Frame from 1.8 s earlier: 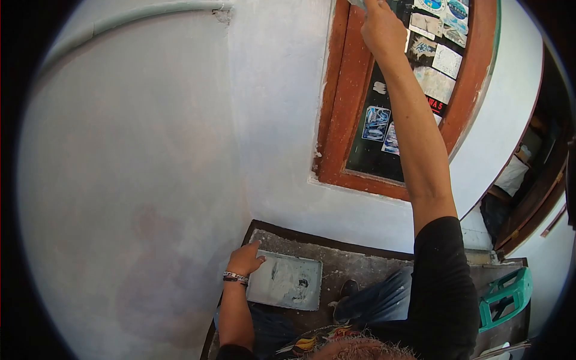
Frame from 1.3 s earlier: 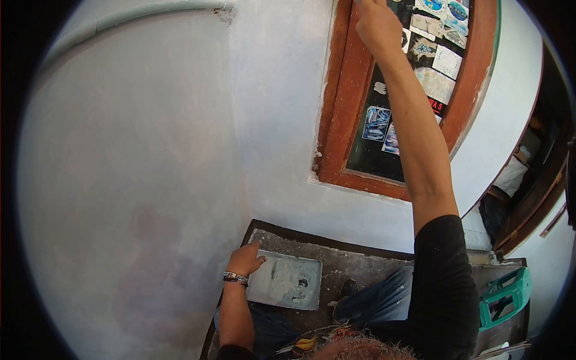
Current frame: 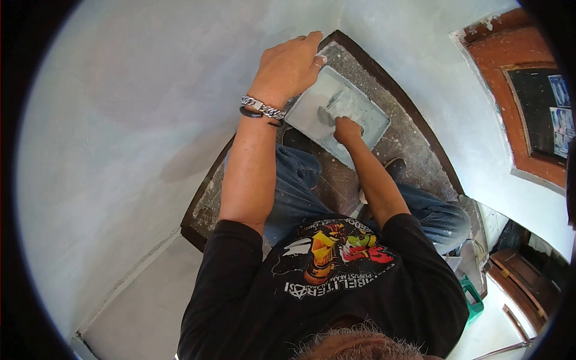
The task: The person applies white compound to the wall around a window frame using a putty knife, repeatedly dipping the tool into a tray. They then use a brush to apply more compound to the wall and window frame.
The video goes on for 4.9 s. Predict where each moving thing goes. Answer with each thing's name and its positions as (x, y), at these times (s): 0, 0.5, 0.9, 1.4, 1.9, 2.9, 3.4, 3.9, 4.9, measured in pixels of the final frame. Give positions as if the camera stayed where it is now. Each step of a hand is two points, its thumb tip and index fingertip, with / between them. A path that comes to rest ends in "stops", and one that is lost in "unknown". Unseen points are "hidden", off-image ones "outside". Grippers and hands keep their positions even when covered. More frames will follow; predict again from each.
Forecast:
paint-covered flat brush: (329, 118) (326, 133) (369, 122) hidden hidden hidden hidden hidden hidden
left hand: (318, 59)/(315, 39) (324, 61)/(323, 38) (319, 57)/(316, 34) (324, 64)/(321, 38) (328, 60)/(325, 34) stops
right hand: (340, 129)/(339, 125) (335, 139)/(335, 134) (384, 139)/(378, 135) unknown

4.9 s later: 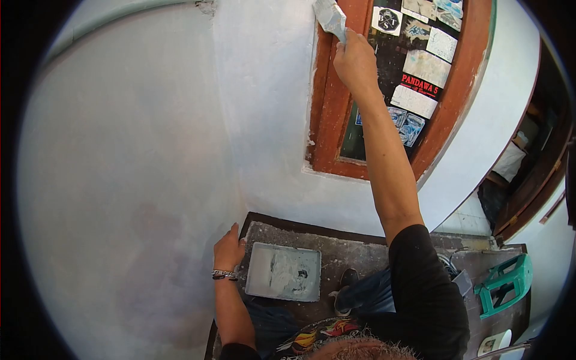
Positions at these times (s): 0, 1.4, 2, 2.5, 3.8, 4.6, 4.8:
paint-covered flat brush: (334, 22) (320, 59) (341, 36) (338, 16) (326, 66) (321, 105) (324, 104)
left hand: (243, 242)/(235, 225) (260, 252)/(256, 240) (258, 250)/(254, 238) stops
right hand: (340, 43)/(347, 32) (323, 84)/(325, 73) (344, 56)/(348, 49) (340, 33)/(346, 28) (331, 90)/(336, 88) (328, 130)/(333, 119) (328, 131)/(333, 118)

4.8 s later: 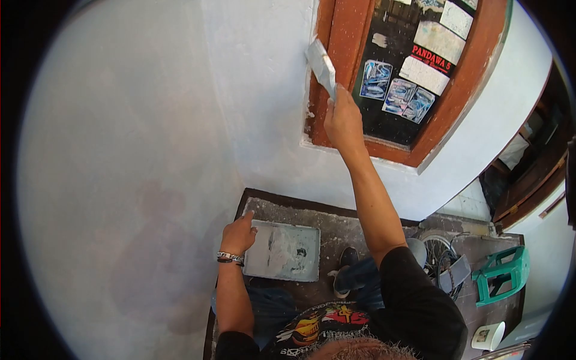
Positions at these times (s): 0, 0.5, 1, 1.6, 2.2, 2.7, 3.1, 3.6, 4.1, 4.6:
paint-covered flat brush: (325, 72) (319, 125) (318, 106) (310, 158) (313, 159) (309, 139) (313, 121) (320, 87) (322, 81) (311, 124)
right hand: (330, 102)/(336, 88) (321, 151)/(325, 139) (320, 133)/(325, 117) (312, 175)/(315, 165) (318, 177)/(319, 173) (315, 154)/(314, 152) (321, 134)/(320, 133) (330, 102)/(329, 98) (326, 111)/(332, 96) (314, 146)/(318, 135)

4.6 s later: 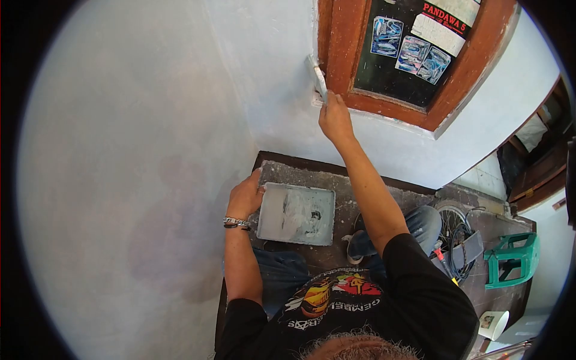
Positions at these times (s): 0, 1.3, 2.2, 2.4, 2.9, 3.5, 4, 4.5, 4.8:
paint-covered flat brush: (320, 82) (313, 147) (321, 190) (308, 209) (286, 218) (309, 226) (327, 165) (329, 136) (322, 128)
right hand: (324, 104)/(329, 92) (319, 160)/(318, 158) (332, 198)/(330, 189) (320, 216)/(316, 209) (298, 223)/(294, 220) (317, 230)/(321, 232) (333, 187)/(333, 183) (326, 154)/(327, 151) (317, 143)/(318, 139)

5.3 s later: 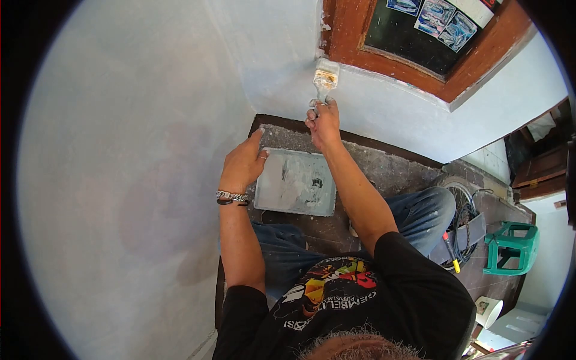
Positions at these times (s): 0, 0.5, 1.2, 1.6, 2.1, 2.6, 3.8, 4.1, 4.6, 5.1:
paint-covered flat brush: (325, 83) (322, 78) (366, 87) (349, 86) (328, 90) (337, 98) (301, 94) (285, 55) (295, 55) (284, 43)
left hand: (265, 152)/(259, 132) (268, 152)/(263, 131) (267, 154)/(263, 134) (268, 153)/(263, 133) (266, 154)/(262, 132) (268, 154)/(263, 134) (266, 153)/(262, 133) (263, 155)/(257, 139) (264, 156)/(258, 143) (262, 155)/(257, 147)
right hand: (316, 102)/(317, 97) (315, 94)/(316, 91) (357, 96)/(359, 94) (338, 97)/(340, 95) (322, 109)/(323, 107) (333, 113)/(330, 115) (299, 108)/(299, 109) (287, 81)/(287, 82) (292, 73)/(288, 77) (286, 71)/(290, 69)

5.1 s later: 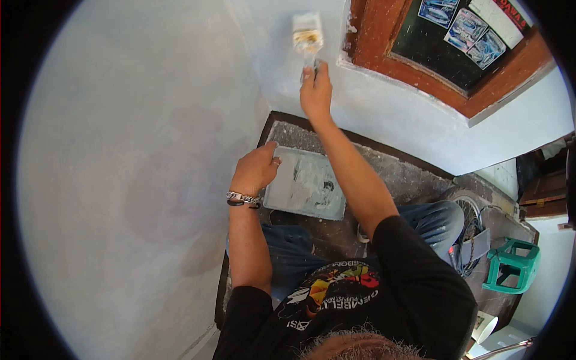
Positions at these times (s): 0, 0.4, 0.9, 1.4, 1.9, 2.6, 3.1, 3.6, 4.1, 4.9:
paint-covered flat brush: (308, 42) (316, 94) (353, 88) (396, 127) (338, 99) (365, 157) (367, 162) (335, 156) (301, 189) (296, 192)
left hand: (278, 159)/(272, 149) (278, 160)/(274, 149) (284, 160)/(281, 146) (285, 163)/(282, 151) (286, 160)/(280, 149) (424, 65)/(437, 38) (423, 75)/(427, 38) (260, 136)/(224, 114) (245, 139)/(206, 117) (251, 142)/(211, 119)
right hand: (308, 73)/(312, 70) (318, 114)/(317, 118) (349, 105)/(346, 107) (389, 141)/(384, 141) (346, 122)/(344, 118) (385, 169)/(384, 157) (379, 194)/(374, 172) (344, 161)/(343, 159) (303, 191)/(301, 186) (296, 198)/(296, 189)

